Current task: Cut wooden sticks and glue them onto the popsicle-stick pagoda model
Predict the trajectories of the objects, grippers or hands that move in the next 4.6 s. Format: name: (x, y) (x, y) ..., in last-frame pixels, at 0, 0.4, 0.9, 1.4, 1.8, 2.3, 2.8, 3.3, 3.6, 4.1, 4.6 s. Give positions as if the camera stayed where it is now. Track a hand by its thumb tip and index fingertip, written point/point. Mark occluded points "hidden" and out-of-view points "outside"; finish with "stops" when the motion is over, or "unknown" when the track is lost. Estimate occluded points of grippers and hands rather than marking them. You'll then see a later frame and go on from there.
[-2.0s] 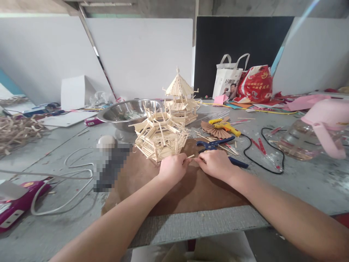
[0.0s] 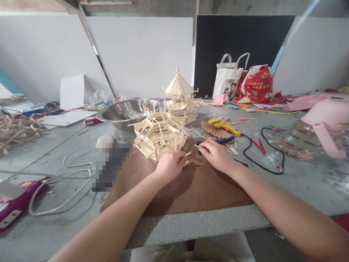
blue-handled cutters: (214, 143) (214, 143) (214, 143) (214, 143) (214, 143) (213, 148) (211, 138) (207, 142) (206, 145) stops
long wooden stick: (197, 146) (196, 147) (195, 149) (196, 156) (193, 148) (193, 148) (191, 147) (192, 147) (194, 149) (192, 151) (191, 151)
left hand: (187, 158)/(186, 162) (181, 158)/(181, 161) (183, 152)/(184, 157) (194, 160)/(189, 169) (189, 155)/(184, 165) (187, 156)/(184, 161) (184, 155)/(182, 159) (184, 155)/(183, 159) (186, 156)/(184, 160) stops
right hand: (201, 148)/(198, 148) (201, 150)/(198, 148) (199, 151)/(196, 151) (198, 152)/(195, 154) (203, 154)/(202, 137) (217, 155)/(214, 146) (218, 145)/(215, 138) (212, 148)/(205, 138) (209, 150)/(204, 141) (209, 152)/(204, 142) (208, 152)/(206, 144)

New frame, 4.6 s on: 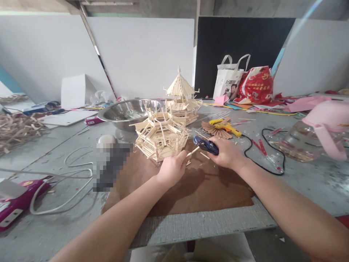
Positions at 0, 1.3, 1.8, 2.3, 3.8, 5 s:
long wooden stick: (193, 151) (193, 150) (192, 150) (192, 150) (188, 152) (194, 163)
left hand: (188, 158)/(187, 160) (188, 157)/(186, 163) (188, 157)/(186, 163) (188, 156)/(185, 163) (190, 153)/(192, 160) (201, 164)/(200, 172)
right hand: (209, 152)/(207, 144) (206, 150)/(209, 147) (205, 149)/(210, 147) (205, 149)/(210, 147) (205, 155)/(207, 142) (195, 160)/(196, 161)

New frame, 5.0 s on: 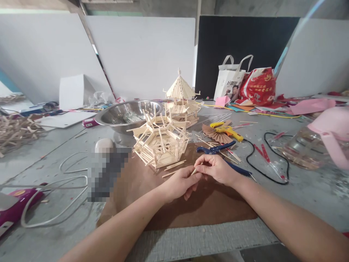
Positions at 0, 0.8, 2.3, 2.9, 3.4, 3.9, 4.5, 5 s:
long wooden stick: (195, 171) (193, 180) (195, 163) (203, 152) (197, 165) (196, 167) (197, 164) (197, 163)
left hand: (202, 173)/(201, 180) (201, 171)/(202, 174) (192, 167)/(190, 169) (199, 167)/(196, 171) (191, 176)/(198, 172) (197, 171)/(202, 168) (199, 171)/(199, 174) (197, 173)/(199, 174)
right hand: (196, 168)/(196, 169) (199, 161)/(193, 161) (202, 163)/(202, 164) (197, 162)/(191, 163) (195, 172)/(196, 174) (194, 174)/(195, 176) (195, 177)/(194, 179) (194, 179)/(194, 181)

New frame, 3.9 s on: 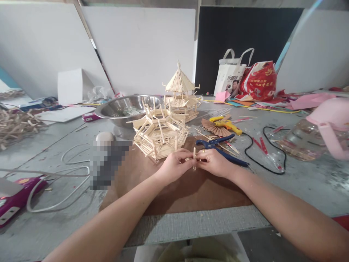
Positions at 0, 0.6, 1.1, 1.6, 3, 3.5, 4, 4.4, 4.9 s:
blue-handled cutters: (213, 144) (213, 144) (213, 144) (213, 144) (211, 138) (207, 148) (204, 154) stops
long wooden stick: (195, 158) (196, 155) (196, 155) (196, 154) (189, 153) (192, 154) (195, 156) (195, 155) (193, 152)
short wooden stick: (194, 164) hidden hidden hidden (188, 164) (190, 166) (191, 168) stops
left hand: (195, 161)/(200, 159) (197, 161)/(197, 165) (195, 163)/(197, 165) (197, 162)/(199, 163) (195, 157)/(195, 162) (196, 161)/(198, 167) (196, 164)/(197, 172) (197, 163)/(196, 170) (196, 162)/(195, 168)
right hand: (193, 165)/(193, 167) (194, 168)/(192, 170) (193, 170)/(193, 172) (193, 171)/(195, 170) (218, 146)/(215, 137) (215, 154)/(205, 143) (212, 159)/(202, 150) (208, 159)/(204, 151) (206, 159)/(203, 152)

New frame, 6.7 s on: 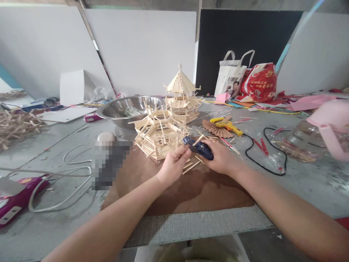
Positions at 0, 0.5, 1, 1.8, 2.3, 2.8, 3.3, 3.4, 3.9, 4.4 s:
left hand: (193, 152)/(197, 154) (193, 153)/(195, 160) (192, 154)/(190, 163) (192, 152)/(193, 158) (193, 152)/(196, 156) (193, 153)/(189, 162) (192, 155)/(188, 162) (192, 155)/(191, 163) (191, 156)/(190, 163) (191, 152)/(189, 160)
right hand: (202, 157)/(199, 145) (203, 157)/(200, 145) (203, 159)/(201, 148) (202, 158)/(202, 151) (203, 158)/(198, 147) (203, 160)/(198, 147) (203, 160)/(199, 149) (203, 161)/(198, 149) (203, 161)/(199, 151) (203, 159)/(201, 154)

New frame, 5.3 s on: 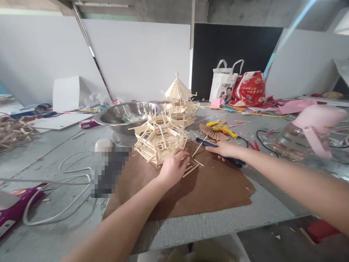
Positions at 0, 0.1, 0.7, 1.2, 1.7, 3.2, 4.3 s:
blue-handled cutters: (214, 147) (215, 149) (215, 149) (215, 149) (215, 150) (217, 135) (220, 139)
left hand: (187, 158)/(190, 157) (188, 160)/(191, 159) (189, 161)/(192, 161) (188, 160)/(190, 161) (188, 160)/(191, 162) (183, 161)/(179, 168) (184, 154)/(184, 156)
right hand: (206, 147)/(214, 154) (205, 144)/(213, 153) (206, 138)/(211, 149) (205, 139)/(212, 150) (205, 139)/(211, 150) (218, 138)/(226, 136) (221, 155)/(217, 154)

